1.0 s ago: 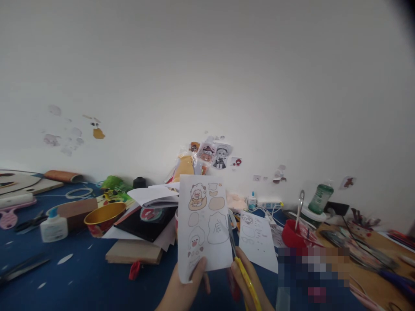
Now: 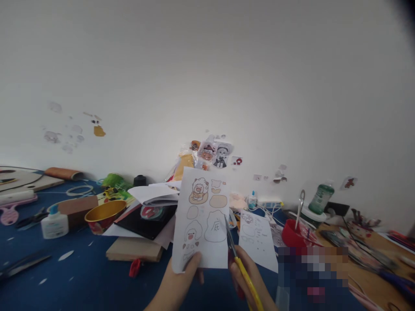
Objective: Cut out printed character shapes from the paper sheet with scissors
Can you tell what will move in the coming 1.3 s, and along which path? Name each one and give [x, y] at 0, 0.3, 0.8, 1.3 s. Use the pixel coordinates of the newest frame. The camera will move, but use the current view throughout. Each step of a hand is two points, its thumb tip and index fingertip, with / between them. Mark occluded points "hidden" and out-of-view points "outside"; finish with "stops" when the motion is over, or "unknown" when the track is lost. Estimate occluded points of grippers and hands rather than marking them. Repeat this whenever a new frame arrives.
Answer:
left hand: [200, 252]/[199, 268] [198, 250]/[198, 260] [193, 247]/[193, 251] [198, 243]/[197, 250]

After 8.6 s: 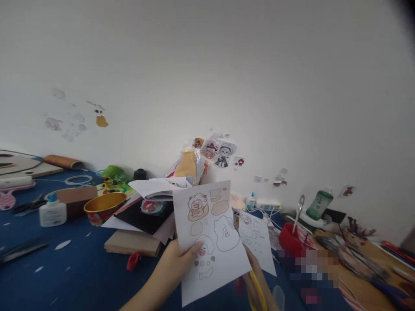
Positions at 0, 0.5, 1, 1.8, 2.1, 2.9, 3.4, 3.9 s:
yellow-handled scissors: [253, 278] [252, 276] [251, 274] [246, 267] [243, 261] [239, 257] [241, 256] [258, 282]
left hand: [204, 241]/[204, 241] [201, 243]/[203, 240] [201, 245]/[202, 244] [199, 245]/[199, 245] [197, 245]/[197, 247] [193, 244]/[194, 246] [198, 234]/[199, 241] [204, 242]/[206, 242]

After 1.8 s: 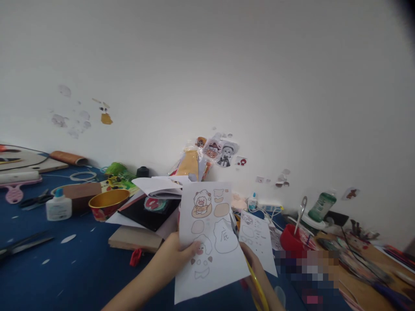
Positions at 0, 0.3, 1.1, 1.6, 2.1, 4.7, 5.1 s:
yellow-handled scissors: [248, 266] [245, 260] [241, 256] [243, 256] [260, 282] [256, 279] [243, 256]
left hand: [201, 243]/[202, 243] [200, 243]/[200, 245] [196, 242]/[196, 244] [201, 232]/[201, 239] [207, 240]/[209, 241] [204, 239]/[205, 236] [198, 238]/[198, 240]
right hand: [238, 262]/[228, 247] [233, 258]/[229, 249] [231, 257]/[228, 251] [232, 256]/[228, 249] [239, 258]/[228, 245] [238, 252]/[234, 243] [236, 251]/[232, 242]

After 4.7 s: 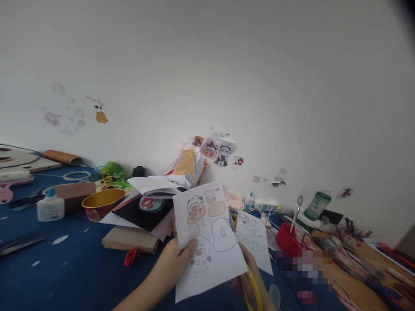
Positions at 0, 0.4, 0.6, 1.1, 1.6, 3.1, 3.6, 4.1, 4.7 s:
white paper sheet with cartoon characters: [206, 238] [202, 234] [202, 233] [215, 229] hidden [205, 214] [206, 215] [208, 217] [209, 218]
yellow-handled scissors: [251, 277] [238, 255] [238, 255] [251, 278] [235, 254] stops
left hand: [199, 238]/[200, 236] [193, 237]/[194, 240] [192, 237]/[193, 237] [193, 248]/[208, 232] unknown
right hand: [234, 251]/[230, 242] [231, 250]/[228, 242] [230, 251]/[226, 243] [233, 254]/[230, 239] [224, 256]/[224, 244] [228, 261]/[222, 253] [228, 257]/[223, 250] [229, 260]/[223, 252] [231, 261]/[223, 253]

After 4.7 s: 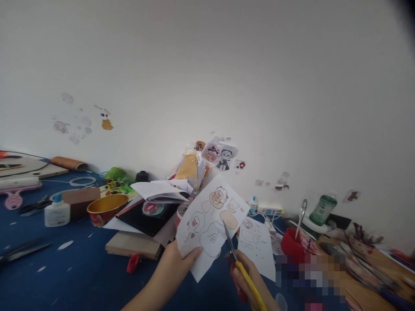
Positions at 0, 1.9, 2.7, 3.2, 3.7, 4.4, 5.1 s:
left hand: [200, 247]/[200, 237] [204, 255]/[206, 240] [204, 254]/[207, 238] [204, 253]/[209, 239] [204, 253]/[208, 239] [206, 246]/[207, 246] [203, 246]/[201, 244]
right hand: [234, 268]/[226, 259] [229, 262]/[222, 251] [231, 260]/[223, 252] [230, 260]/[223, 253] [230, 263]/[223, 255] [225, 269]/[220, 261] [229, 272]/[220, 262]

